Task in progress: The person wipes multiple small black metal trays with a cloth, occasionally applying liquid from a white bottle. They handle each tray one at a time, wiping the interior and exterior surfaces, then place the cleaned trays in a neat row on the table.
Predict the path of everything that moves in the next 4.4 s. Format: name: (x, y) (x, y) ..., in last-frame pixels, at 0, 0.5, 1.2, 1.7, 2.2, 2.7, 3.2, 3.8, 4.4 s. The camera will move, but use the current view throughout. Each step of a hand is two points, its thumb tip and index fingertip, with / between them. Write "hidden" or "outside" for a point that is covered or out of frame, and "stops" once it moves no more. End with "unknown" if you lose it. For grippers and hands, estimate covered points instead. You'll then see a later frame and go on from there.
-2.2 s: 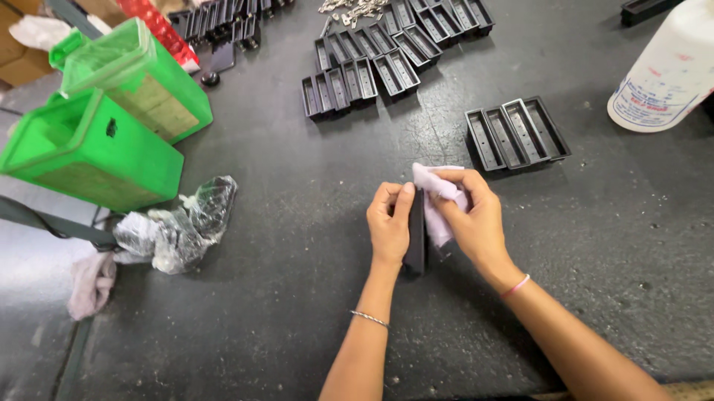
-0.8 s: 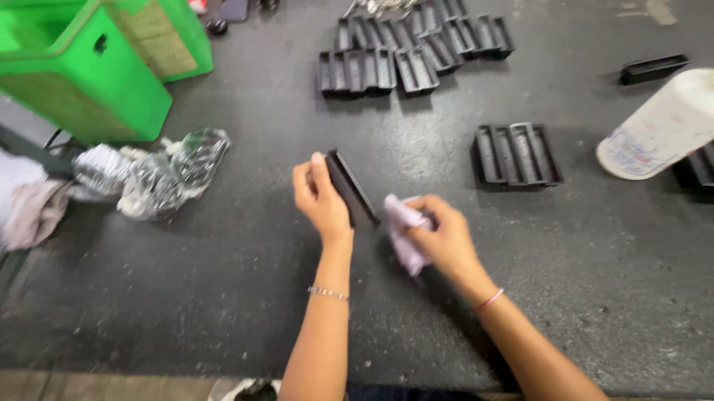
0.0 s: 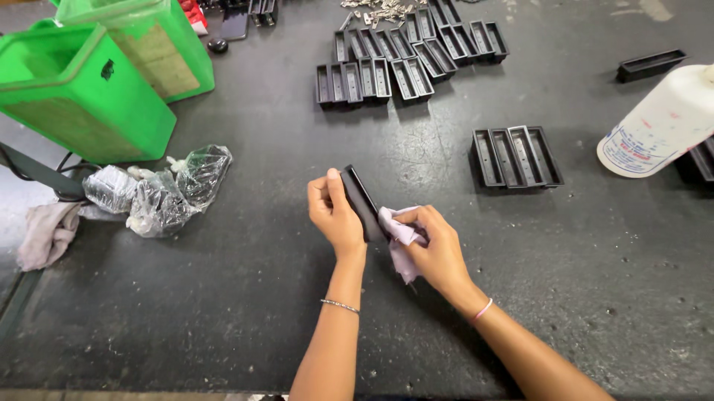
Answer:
black rectangular tray: (364, 205) (398, 227) (364, 208) (353, 207) (357, 213) (352, 209) (358, 201) (438, 218) outside
pale lilac cloth: (402, 239) (434, 201) (397, 268) (408, 238) (472, 179) (440, 205) (407, 237) (482, 259) outside
left hand: (331, 174)/(339, 183) (393, 182)/(400, 191) (347, 168)/(365, 180) (333, 166)/(355, 180) (340, 167)/(363, 182) (332, 168)/(361, 181) (327, 170)/(347, 178) (384, 181)/(397, 170) (379, 175)/(392, 173)
right hand: (394, 228)/(398, 223) (436, 209)/(432, 186) (417, 275)/(388, 274) (430, 243)/(403, 231) (469, 191)/(465, 171) (442, 200)/(443, 179) (405, 227)/(397, 216) (467, 246)/(459, 228) outside

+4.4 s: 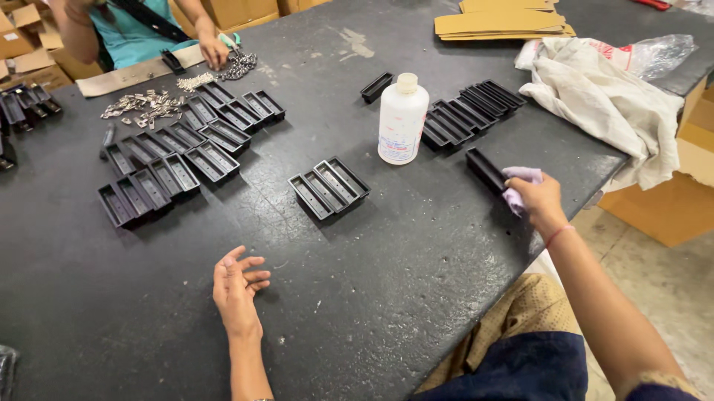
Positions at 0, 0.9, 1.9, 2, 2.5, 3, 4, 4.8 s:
black rectangular tray: (489, 173) (468, 162) (468, 162) (468, 162) hidden hidden hidden hidden
black rectangular tray: (309, 198) (309, 198) (250, 243) (250, 248) (239, 278) (270, 284) (271, 299) (274, 292)
pale lilac cloth: (519, 188) (343, 219) (291, 268) (289, 278) (292, 272) (285, 236) (268, 275) (283, 250)
left hand: (228, 258)/(242, 249) (250, 250)/(256, 243) (239, 250)/(243, 243) (239, 250)/(241, 246) (216, 260)/(237, 258) (248, 258)/(258, 246) (243, 270)/(248, 258) (245, 265)/(257, 251)
right hand: (504, 179)/(503, 169) (334, 217)/(336, 197) (279, 267)/(275, 253) (277, 278)/(271, 265) (284, 275)/(275, 259) (300, 247)/(280, 228) (287, 283)/(266, 275) (301, 257)/(279, 249)

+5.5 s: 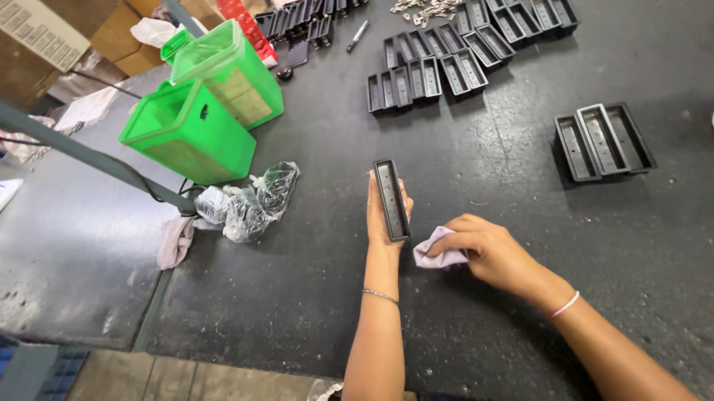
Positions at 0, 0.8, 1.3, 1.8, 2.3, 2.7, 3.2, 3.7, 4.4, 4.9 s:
black rectangular tray: (392, 200) (402, 201) (419, 205) (454, 223) (436, 208) (407, 200) (417, 194) (452, 207) (415, 204) (405, 200)
pale lilac cloth: (438, 250) (453, 227) (478, 196) (498, 195) (437, 245) (459, 231) (433, 234) (447, 216) (437, 268) (492, 201)
left hand: (370, 174)/(390, 177) (382, 172)/(400, 172) (402, 172)/(415, 165) (451, 187)/(462, 181) (422, 180)/(431, 175) (384, 174)/(401, 170) (393, 175)/(402, 167) (431, 182)/(440, 173) (395, 176)/(409, 170) (383, 173)/(401, 171)
right hand: (457, 256)/(431, 254) (473, 236)/(446, 225) (489, 207)/(472, 187) (495, 190)/(494, 168) (459, 249)/(432, 243) (478, 242)/(448, 231) (443, 246)/(435, 220) (465, 233)/(449, 214) (453, 269)/(429, 264) (492, 200)/(482, 182)

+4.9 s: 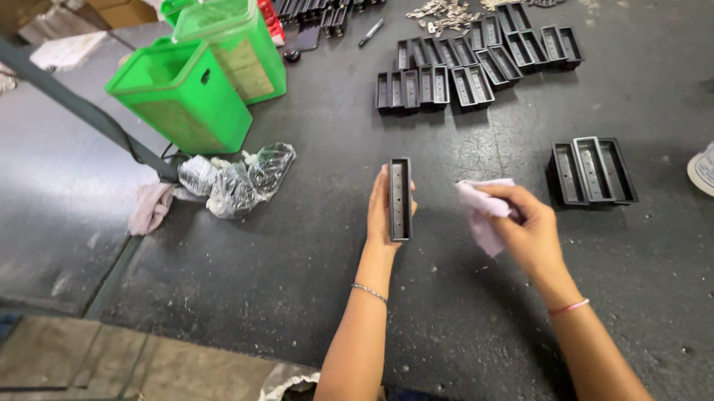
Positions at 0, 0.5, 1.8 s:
black rectangular tray: (399, 199) (406, 195) (462, 229)
pale lilac cloth: (485, 212) (491, 211) (499, 207)
left hand: (383, 170)/(400, 170) (389, 166)/(408, 168) (465, 193)/(473, 191)
right hand: (486, 211)/(479, 192) (488, 207)/(485, 188) (489, 201)/(498, 188)

